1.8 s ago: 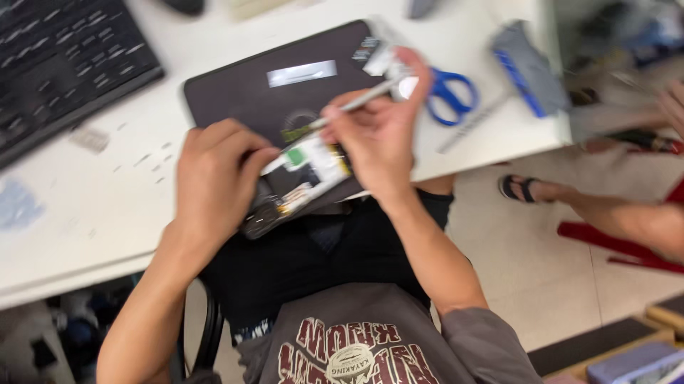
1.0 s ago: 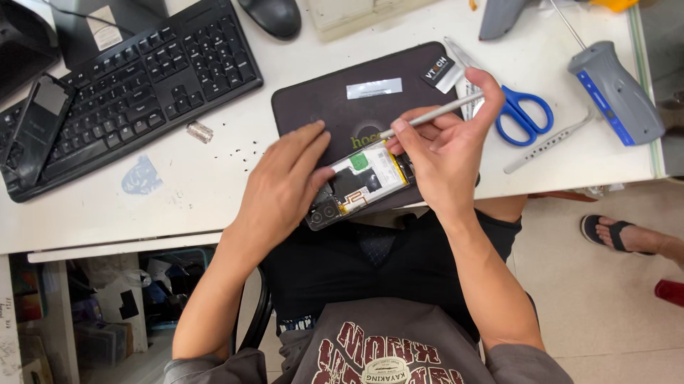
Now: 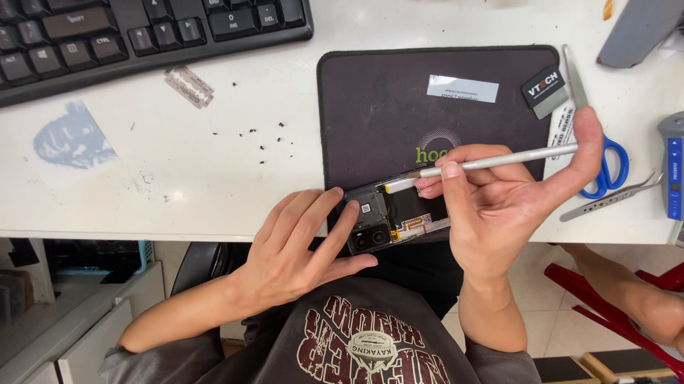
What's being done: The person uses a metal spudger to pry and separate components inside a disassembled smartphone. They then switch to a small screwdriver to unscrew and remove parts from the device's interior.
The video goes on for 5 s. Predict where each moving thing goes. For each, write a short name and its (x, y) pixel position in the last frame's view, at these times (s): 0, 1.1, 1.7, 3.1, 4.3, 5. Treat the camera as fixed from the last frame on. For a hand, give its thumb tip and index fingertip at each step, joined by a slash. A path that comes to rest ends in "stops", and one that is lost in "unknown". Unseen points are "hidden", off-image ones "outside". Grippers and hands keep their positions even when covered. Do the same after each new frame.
opened black smartphone: (404, 210) (409, 211) (413, 207) (407, 211) (408, 210) (401, 187)
slim silver screwdriver: (492, 162) (470, 170) (431, 174) (408, 140) (406, 149) (434, 170)
left hand: (373, 255)/(353, 203) (371, 255)/(351, 206) (370, 255)/(348, 206) (362, 246)/(333, 209) (365, 247)/(324, 225) (356, 246)/(337, 226)
right hand: (452, 159)/(579, 119) (428, 166)/(538, 132) (391, 170)/(494, 131) (375, 157)/(468, 71) (374, 164)/(464, 76) (404, 191)/(525, 78)

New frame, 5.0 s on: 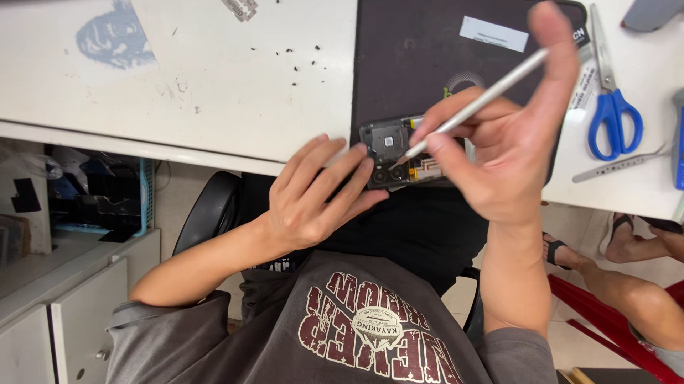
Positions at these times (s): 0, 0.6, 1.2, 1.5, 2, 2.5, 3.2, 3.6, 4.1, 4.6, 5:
opened black smartphone: (422, 149) (438, 124) (438, 124) (438, 124) (429, 160) (414, 120) (448, 137) (465, 116) (449, 120) (429, 146) (430, 152)
slim silver screwdriver: (470, 109) (610, 243) (682, 187) outside (649, 102) (621, 73) (624, 101) stops
left hand: (379, 190)/(365, 164) (490, 278)/(480, 263) (294, 102)/(274, 88) (401, 193)/(418, 125) (384, 191)/(430, 159) (416, 157)/(411, 126) (497, 177)/(459, 130) (450, 123)/(483, 105) (431, 121)/(470, 119) (407, 123)/(449, 124) (408, 136)/(448, 141)
right hand: (439, 127)/(569, 21) (548, 245)/outside (651, 193)/outside (678, 165)/outside (613, 125)/outside (595, 96)/(633, 65) (460, 199)/(609, 173) (456, 189)/(635, 165) (470, 222)/(593, 155) (483, 229)/(545, 192) (488, 239)/(527, 193)

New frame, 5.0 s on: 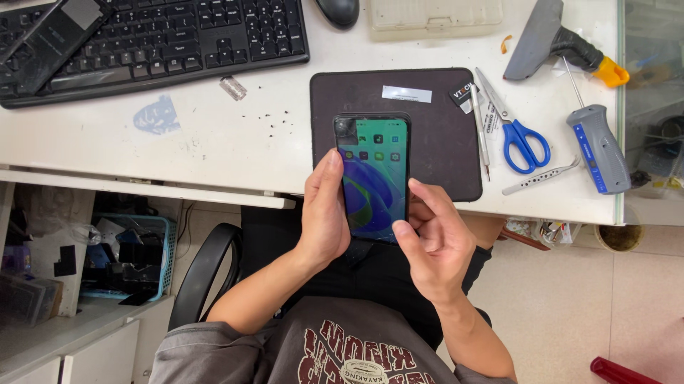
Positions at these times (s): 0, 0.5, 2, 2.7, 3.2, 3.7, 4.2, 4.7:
opened black smartphone: (373, 179) (380, 187) (384, 201) (390, 198) (390, 206) (389, 208) (392, 206) (388, 196)
left hand: (331, 154)/(361, 157) (337, 164)/(367, 157) (344, 157)/(421, 162) (341, 175)/(424, 183) (340, 181)/(417, 186) (340, 178)/(423, 189) (345, 178)/(414, 190) (338, 159)/(419, 174)
right hand: (399, 221)/(413, 181) (405, 224)/(419, 190) (427, 209)/(439, 192) (376, 222)/(389, 209) (378, 227)/(379, 214) (374, 230)/(387, 214) (377, 221)/(388, 211) (396, 224)/(403, 213)

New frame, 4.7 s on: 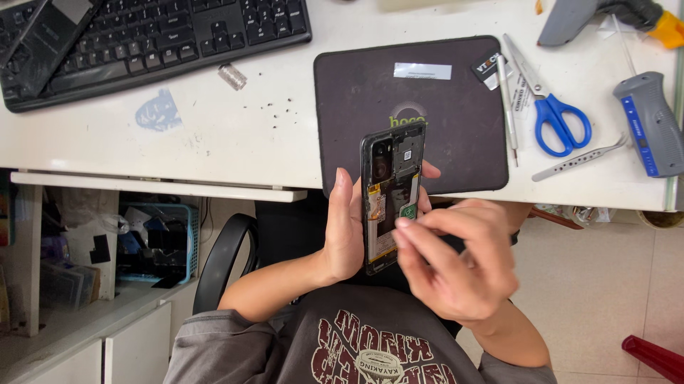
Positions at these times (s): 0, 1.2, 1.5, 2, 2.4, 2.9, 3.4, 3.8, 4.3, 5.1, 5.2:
opened black smartphone: (392, 198) (411, 156) (404, 158) (379, 170) (368, 160) (368, 160) (368, 160) (368, 160) (368, 160) (366, 139) (366, 139)
slim silver screwdriver: (508, 108) (537, 106) (552, 89) (517, 94) stops
gold screwdriver with red ring: hidden hidden hidden hidden hidden hidden hidden hidden hidden (598, 195) (492, 137)
left hand: (334, 163)/(427, 173) (411, 188)/(450, 119) (406, 188)/(445, 126) (386, 209)/(407, 168) (543, 340)/(578, 332) (547, 373)/(586, 367) (473, 289)/(501, 270) (427, 308)/(448, 291) (402, 294)/(418, 274) (365, 166)/(367, 100) (364, 164)/(367, 101)
right hand: (401, 231)/(408, 221) (541, 112)/(546, 107) (567, 99)/(576, 86) outside (593, 232)/(594, 227) (564, 221)/(567, 221) (571, 179)/(572, 183) (576, 185)/(580, 186) (585, 197)/(592, 195) (576, 203)/(580, 192) (471, 146)/(509, 104)

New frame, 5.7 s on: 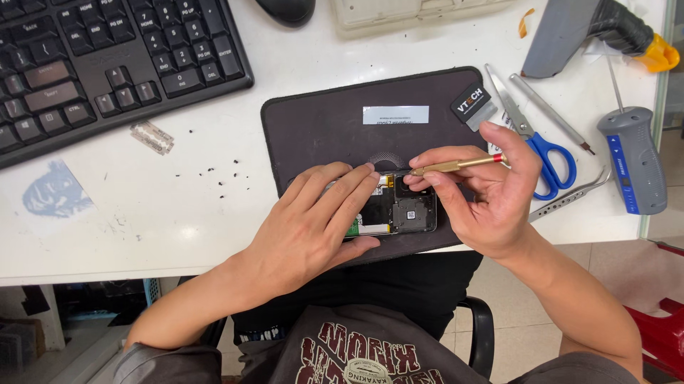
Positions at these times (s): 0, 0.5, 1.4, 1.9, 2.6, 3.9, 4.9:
opened black smartphone: (369, 204) (367, 205) (363, 210) (362, 212) (362, 216) (407, 248) (407, 248)
gold screwdriver with red ring: (453, 165) (439, 173) (412, 187) (416, 197) (420, 189) (638, 315) hidden
left hand: (371, 242)/(372, 173) (370, 243)/(371, 174) (362, 246)/(365, 179) (362, 247)/(363, 182) (363, 248)/(365, 181) (508, 307)/(515, 305) (538, 363)/(544, 346)
right hand: (434, 175)/(482, 127) (422, 180)/(452, 139) (396, 197)/(401, 169) (403, 207)/(387, 155) (402, 199)/(392, 140) (626, 294)/(637, 307) (551, 187)/(552, 187)

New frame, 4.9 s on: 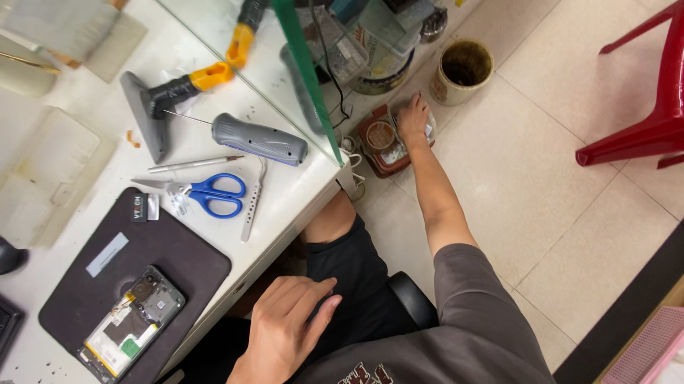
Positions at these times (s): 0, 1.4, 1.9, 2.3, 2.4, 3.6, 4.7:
opened black smartphone: (131, 324) (120, 283) (111, 282) (113, 283) (114, 283) (119, 281) (131, 275)
gold screwdriver with black ring: hidden (95, 231) (106, 224) (107, 240) (88, 243) (93, 229) (109, 149)
left hand: (337, 299)/(330, 284) (168, 289)/(107, 257) (165, 288)/(96, 253) (167, 288)/(96, 252) (167, 288)/(98, 252) (124, 251)/(119, 241) (129, 244)/(127, 240)
right hand: (399, 110)/(403, 108) (105, 236)/(49, 210) (119, 229)/(71, 204) (123, 246)/(78, 239) (113, 245)/(48, 245) (114, 231)/(41, 217) (121, 162)/(80, 118)

